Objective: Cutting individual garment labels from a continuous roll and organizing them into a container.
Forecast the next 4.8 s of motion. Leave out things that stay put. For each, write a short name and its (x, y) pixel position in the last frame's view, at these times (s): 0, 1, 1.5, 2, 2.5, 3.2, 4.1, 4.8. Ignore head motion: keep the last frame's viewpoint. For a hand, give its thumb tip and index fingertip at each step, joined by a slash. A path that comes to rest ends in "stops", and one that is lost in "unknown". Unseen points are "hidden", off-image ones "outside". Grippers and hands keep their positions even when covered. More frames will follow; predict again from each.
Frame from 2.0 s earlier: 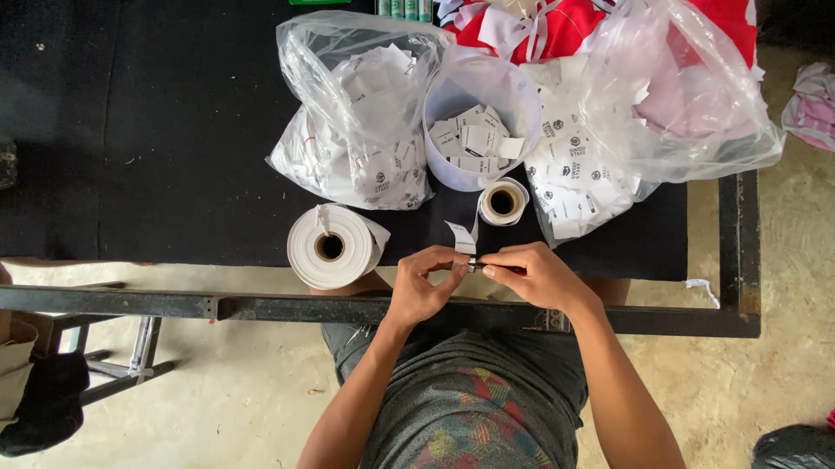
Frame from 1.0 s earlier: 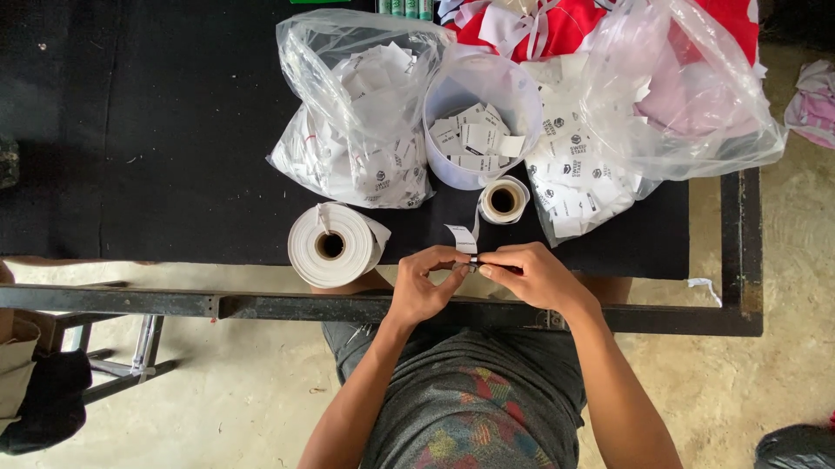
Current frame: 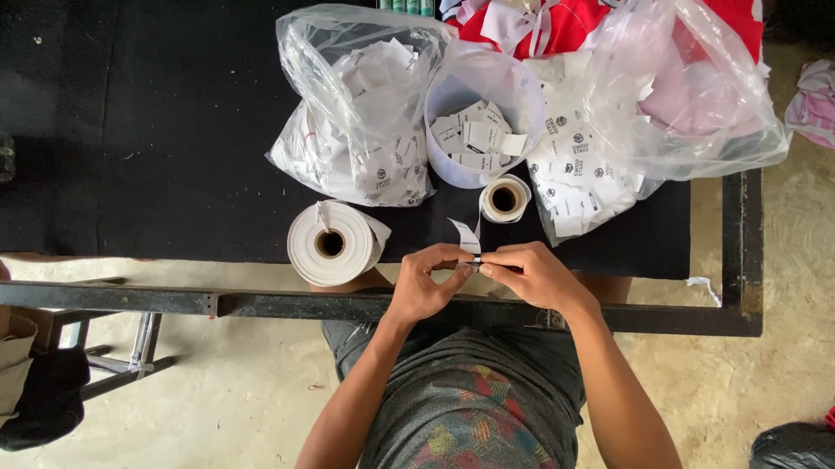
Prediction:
small black and red thread snips: (491, 264) (490, 265) (488, 265) (488, 264) (500, 269) (521, 250) (497, 275) (497, 271)
stack of white printed labels: (467, 238) (466, 239) (466, 238) (466, 237) (465, 237) (498, 228) (441, 241) hidden
left hand: (468, 268)/(473, 255) (467, 268)/(472, 254) (469, 268)/(476, 254) (470, 268)/(475, 253) (466, 265)/(470, 254) (457, 258)/(462, 256) (446, 239)/(450, 241) (484, 139)/(492, 130)
right hand: (486, 265)/(470, 257) (486, 265)/(469, 258) (482, 264)/(466, 258) (478, 262)/(464, 256) (483, 275)/(482, 263) (494, 247)/(505, 267) (494, 275)/(491, 274) (488, 266)/(483, 273)

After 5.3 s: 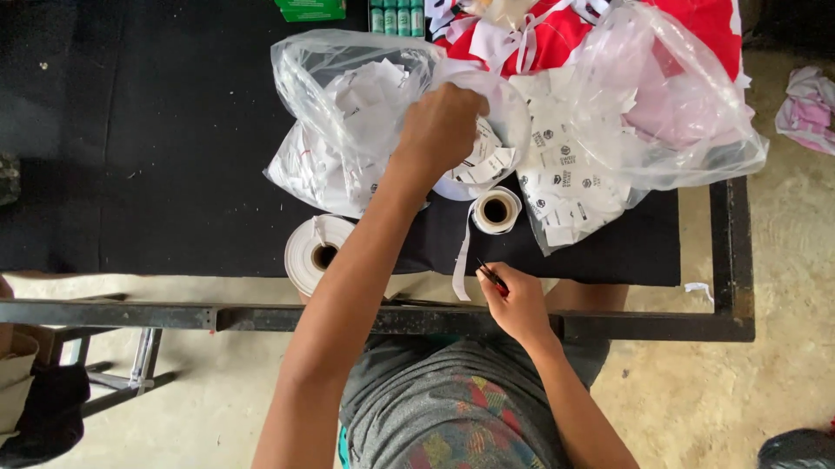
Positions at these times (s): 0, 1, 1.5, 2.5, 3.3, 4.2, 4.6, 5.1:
small black and red thread snips: (492, 276) (506, 279) (501, 247) (510, 278) (502, 253) (521, 244) (509, 236) (529, 256)
small white label roll: (494, 210) (494, 210) (488, 217) (477, 227) stops
stack of white printed labels: hidden hidden hidden (480, 256) (475, 236) (461, 238) (472, 246) (464, 241)
left hand: (461, 127)/(480, 111) (451, 286)/(458, 288) (458, 302)/(467, 302) (471, 279)/(462, 262) (460, 269)/(465, 264) (463, 273)/(468, 269) (468, 281)/(474, 277) (461, 273)/(468, 268)
right hand: (479, 276)/(480, 281) (493, 270)/(490, 269) (486, 241)/(489, 222) (481, 269)/(482, 276) (481, 243)/(481, 247) (494, 233)/(490, 238) (469, 243)/(481, 244) (509, 243)/(504, 231)

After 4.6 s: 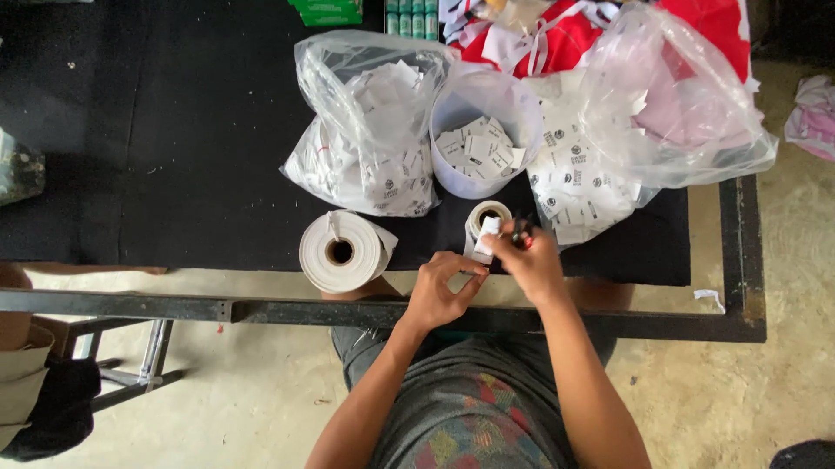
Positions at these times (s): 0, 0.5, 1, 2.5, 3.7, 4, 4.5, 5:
small black and red thread snips: (522, 232) (542, 251) (507, 273) (504, 265) stops
left hand: (481, 275)/(487, 271) (474, 267)/(481, 261) (479, 267)/(482, 254) stops
right hand: (483, 238)/(494, 239) (522, 237)/(516, 226) (489, 278)/(490, 263) (494, 264)/(481, 259) stops

